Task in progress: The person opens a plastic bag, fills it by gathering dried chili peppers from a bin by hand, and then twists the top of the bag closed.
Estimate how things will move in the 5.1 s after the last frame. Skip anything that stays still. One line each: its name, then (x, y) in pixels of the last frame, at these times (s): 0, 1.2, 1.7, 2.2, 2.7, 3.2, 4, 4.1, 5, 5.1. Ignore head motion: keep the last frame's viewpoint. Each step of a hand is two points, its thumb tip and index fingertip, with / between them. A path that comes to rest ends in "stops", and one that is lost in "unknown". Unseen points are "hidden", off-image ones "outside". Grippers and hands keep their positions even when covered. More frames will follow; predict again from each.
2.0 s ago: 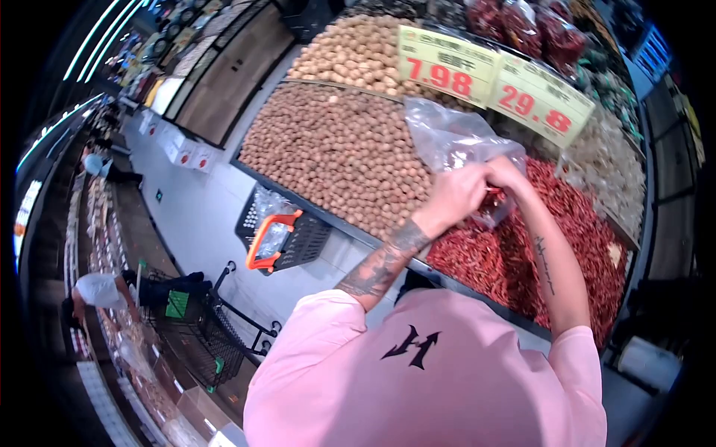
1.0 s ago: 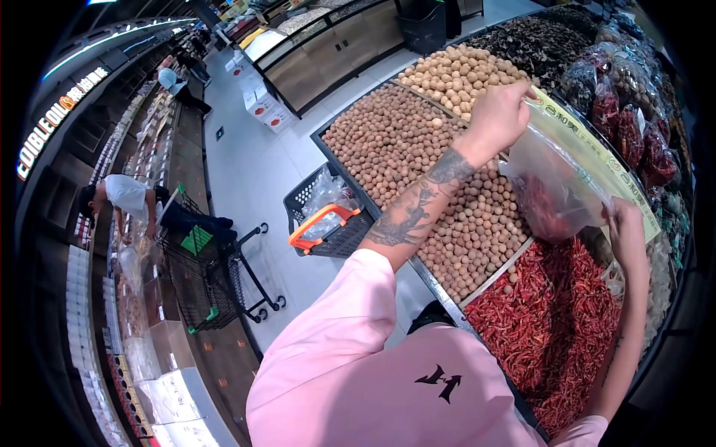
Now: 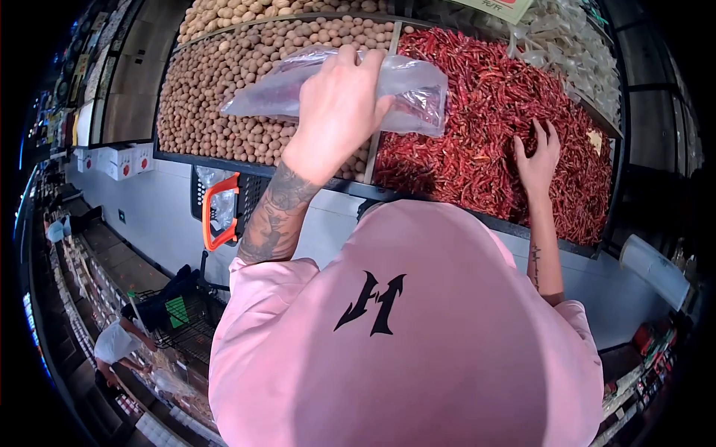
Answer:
clear plastic bag: (341, 92) (278, 115) (298, 92) (273, 92) (263, 95) (265, 96) (341, 99) (338, 110) (381, 113) (385, 113)
left hand: (387, 93)/(385, 52) (199, 96)/(202, 86) (234, 58)/(239, 56) (232, 68)/(235, 65) (241, 77)/(248, 76) (249, 81)/(252, 79) (343, 58)/(342, 51) (355, 56)/(352, 49) unknown
right hand: (518, 139)/(537, 121) (379, 90)/(381, 70) (398, 115)/(396, 108) (374, 41)/(383, 26) (380, 38)/(383, 34) (381, 43)/(382, 30) (375, 110)/(374, 85) (364, 108)/(358, 85) unknown

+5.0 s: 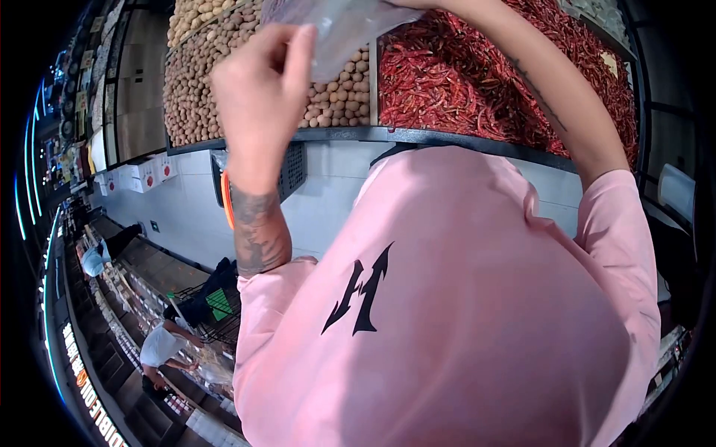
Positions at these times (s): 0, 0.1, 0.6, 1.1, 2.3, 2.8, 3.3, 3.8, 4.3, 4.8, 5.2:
clear plastic bag: (346, 37) (347, 35) (361, 29) (358, 24) (357, 28) (373, 36) stops
black plastic lens cover: hidden hidden hidden hidden hidden hidden hidden (355, 76) (359, 218) (401, 189) (452, 172)

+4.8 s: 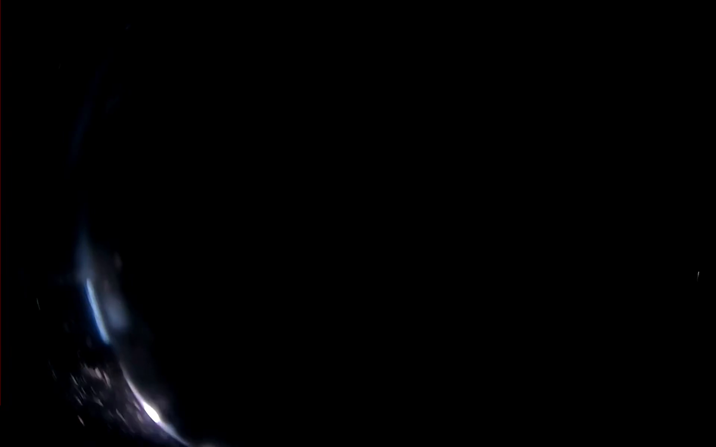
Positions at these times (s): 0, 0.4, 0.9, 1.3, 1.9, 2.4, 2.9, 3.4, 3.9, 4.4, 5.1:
clear plastic bag: (347, 62) (347, 62) (347, 62) (347, 62) (347, 62) (347, 62) (347, 62) (347, 62) (347, 62) (346, 58) (355, 39)
black plastic lens cover: (392, 223) (438, 199) (323, 135) hidden hidden hidden hidden hidden hidden hidden hidden
left hand: (80, 192)/(92, 75) (138, 126)/(160, 44) (295, 127)/(298, 103) (364, 199)/(361, 197) (363, 196)/(357, 190) (358, 189)/(356, 188) (417, 146)/(414, 143) (388, 147)/(389, 140) (392, 147)/(391, 139) (438, 100)/(431, 53) (441, 59)/(428, 13)
right hand: (440, 100)/(461, 43) (421, 131)/(425, 73) (425, 154)/(421, 93) (519, 83)/(527, 61) (542, 80)/(558, 64) (512, 61)/(527, 48) (460, 49)/(458, 34) (356, 31)/(359, 21) (482, 82)/(491, 66) (471, 96)/(493, 66) (488, 45)/(491, 29)

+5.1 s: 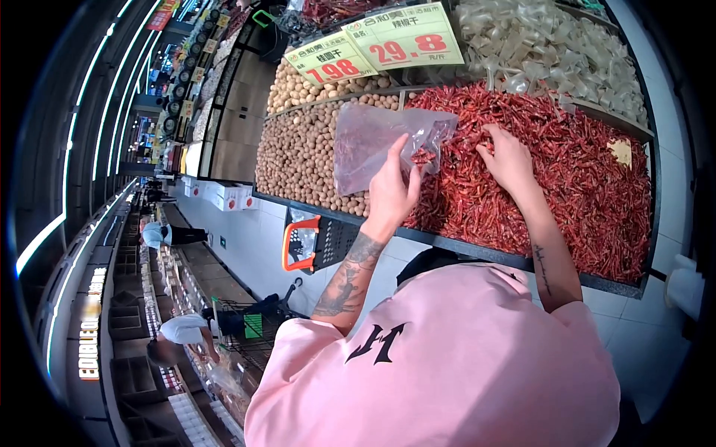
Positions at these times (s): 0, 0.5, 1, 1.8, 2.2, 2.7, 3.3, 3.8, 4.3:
clear plastic bag: (386, 143) (370, 145) (355, 153) (387, 152) (383, 151) (372, 154) (372, 153) (372, 152) (367, 150)
left hand: (414, 170)/(402, 138) (400, 173)/(396, 142) (364, 194)/(359, 164) (366, 193)/(361, 162) (346, 191)/(337, 163) (351, 192)/(343, 165) (373, 187)/(370, 175) (368, 168)/(369, 172) (366, 162)/(368, 174)
right hand: (483, 147)/(489, 130) (478, 139)/(477, 126) (360, 142)/(365, 121) (441, 157)/(455, 133) (436, 143)/(443, 135) (473, 156)/(479, 130) (515, 151)/(519, 141) (482, 154)/(491, 150) (474, 172)/(483, 172)

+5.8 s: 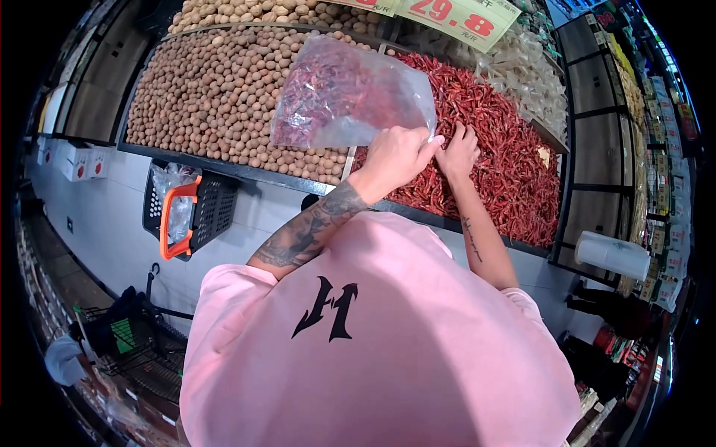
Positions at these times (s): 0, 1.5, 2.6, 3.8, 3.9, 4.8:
clear plastic bag: (352, 95) (337, 98) (323, 107) (344, 101) (345, 97) (323, 98)
left hand: (439, 141)/(419, 150) (405, 122)/(403, 120) (409, 145)/(407, 135) (423, 146)/(422, 141) (424, 143)/(422, 138) (387, 127)/(389, 118)
right hand: (438, 142)/(461, 123) (477, 137)/(482, 123) (445, 114)/(450, 104) (463, 132)/(471, 119) (473, 127)/(480, 116) (355, 77)/(355, 67)

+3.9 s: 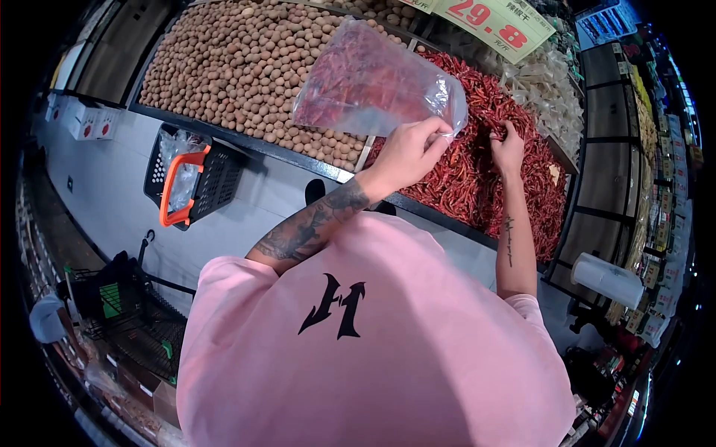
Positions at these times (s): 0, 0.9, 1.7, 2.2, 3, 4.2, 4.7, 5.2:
clear plastic bag: (377, 84) (356, 81) (405, 86) (391, 80) (397, 76) hidden (456, 132) (424, 129)
left hand: (449, 140)/(447, 136) (417, 119)/(420, 110) (453, 120)/(457, 114) (446, 117)/(448, 110) (368, 43)/(375, 35) unknown
right hand: (493, 134)/(500, 124) (388, 66)/(387, 57) (442, 152)/(461, 131) (465, 133)/(472, 115) (448, 82)/(437, 65) unknown

